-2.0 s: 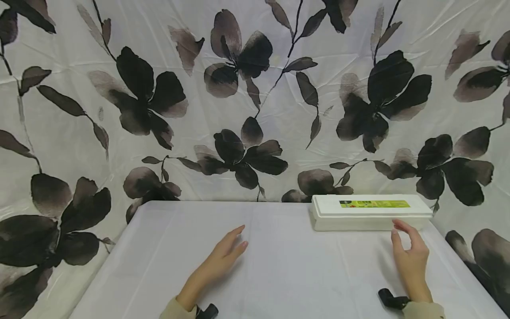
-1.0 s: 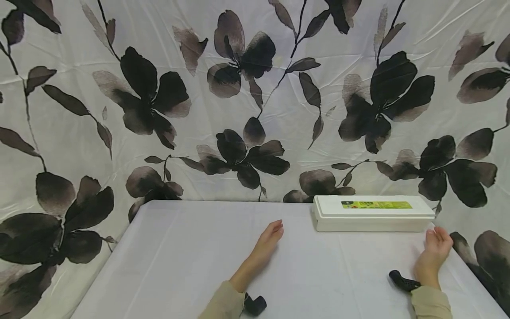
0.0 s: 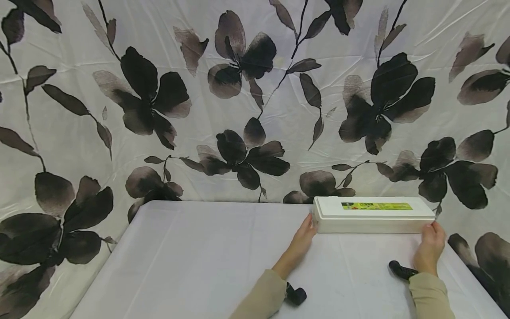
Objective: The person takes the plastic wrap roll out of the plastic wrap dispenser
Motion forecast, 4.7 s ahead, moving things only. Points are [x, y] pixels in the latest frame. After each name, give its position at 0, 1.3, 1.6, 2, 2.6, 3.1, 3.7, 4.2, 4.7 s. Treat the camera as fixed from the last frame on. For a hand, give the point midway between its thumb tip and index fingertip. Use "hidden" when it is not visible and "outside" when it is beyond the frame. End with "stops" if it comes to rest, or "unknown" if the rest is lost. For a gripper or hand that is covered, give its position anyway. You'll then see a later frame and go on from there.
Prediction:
white dispenser base: [373, 223] [372, 226] [370, 229] [369, 233] [361, 239] [345, 243] [326, 247] [304, 252] [286, 260]
white dispenser lid with green label: [374, 207] [373, 210] [371, 213] [370, 217] [362, 222] [347, 226] [327, 229] [306, 235] [287, 242]
left hand: [305, 218] [309, 226] [306, 230] [303, 233] [294, 239] [278, 243] [258, 246] [234, 251] [214, 257]
right hand: [420, 221] [423, 227] [421, 230] [421, 236] [417, 244] [411, 243] [388, 240] [364, 240] [344, 245]

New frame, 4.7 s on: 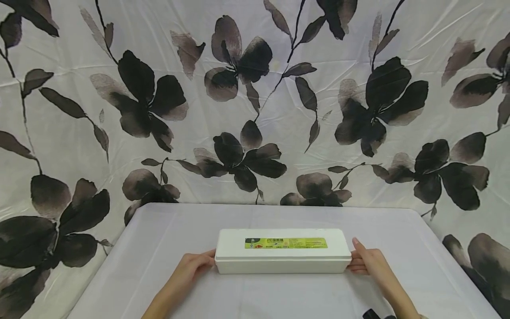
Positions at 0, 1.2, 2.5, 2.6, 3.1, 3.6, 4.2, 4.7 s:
white dispenser base: [283, 262] [276, 275] [275, 274] stops
white dispenser lid with green label: [284, 244] [277, 255] [276, 255] [277, 254] stops
left hand: [211, 260] [201, 257] [217, 254] stops
right hand: [341, 247] [333, 260] [266, 249] [263, 250] [259, 250] stops

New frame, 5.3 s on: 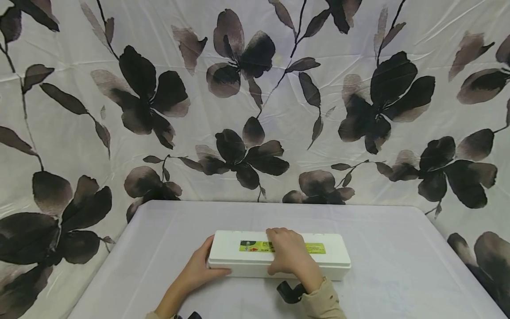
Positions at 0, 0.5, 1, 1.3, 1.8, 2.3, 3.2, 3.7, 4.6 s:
white dispenser lid with green label: [280, 248] [280, 248] [280, 247] [280, 246] [280, 243] [281, 243] [282, 238] [283, 233] [297, 231]
right hand: [261, 250] [262, 250] [260, 248] [262, 246] [260, 243] [260, 242] [262, 235] [264, 230] [278, 227]

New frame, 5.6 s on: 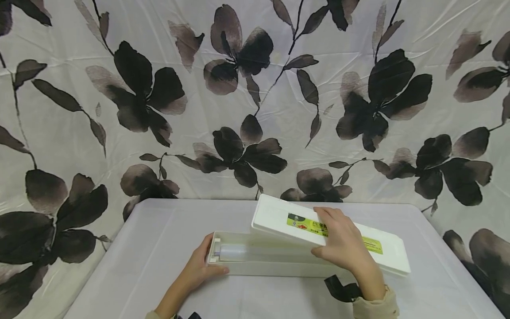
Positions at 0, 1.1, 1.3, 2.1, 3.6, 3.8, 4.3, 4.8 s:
white dispenser lid with green label: [329, 233] [375, 235] [382, 235] [405, 240] [432, 265] [435, 268] [440, 270] [439, 271]
right hand: [306, 227] [345, 222] [351, 223] [373, 225] [408, 256] [412, 259] [422, 263] [421, 262]

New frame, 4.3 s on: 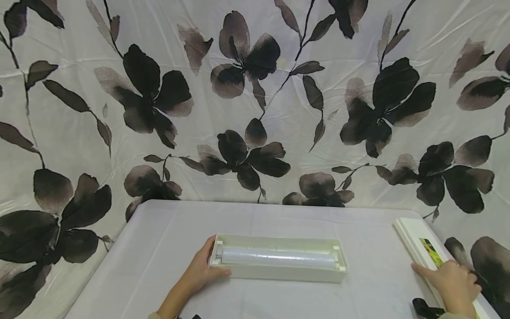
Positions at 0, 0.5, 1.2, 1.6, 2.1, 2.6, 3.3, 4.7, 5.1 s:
right hand: [424, 269] [423, 268] [423, 263] [416, 246] [395, 231] [374, 224] [336, 216] [288, 249] [289, 256]

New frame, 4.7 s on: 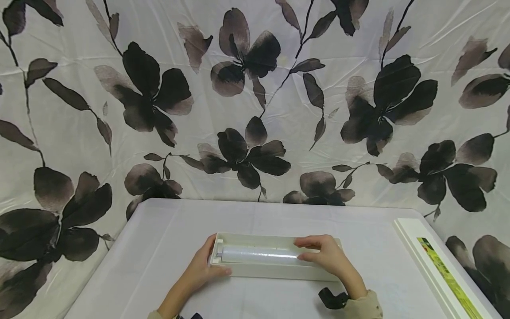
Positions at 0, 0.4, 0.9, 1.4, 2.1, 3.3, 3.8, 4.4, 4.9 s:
plastic wrap roll: [278, 256] [278, 257] [278, 256] [278, 257] [279, 257] [277, 252] [278, 246] [280, 244] [284, 242]
right hand: [288, 247] [289, 255] [288, 255] [289, 255] [289, 254] [290, 247] [291, 246] [295, 245] [299, 244]

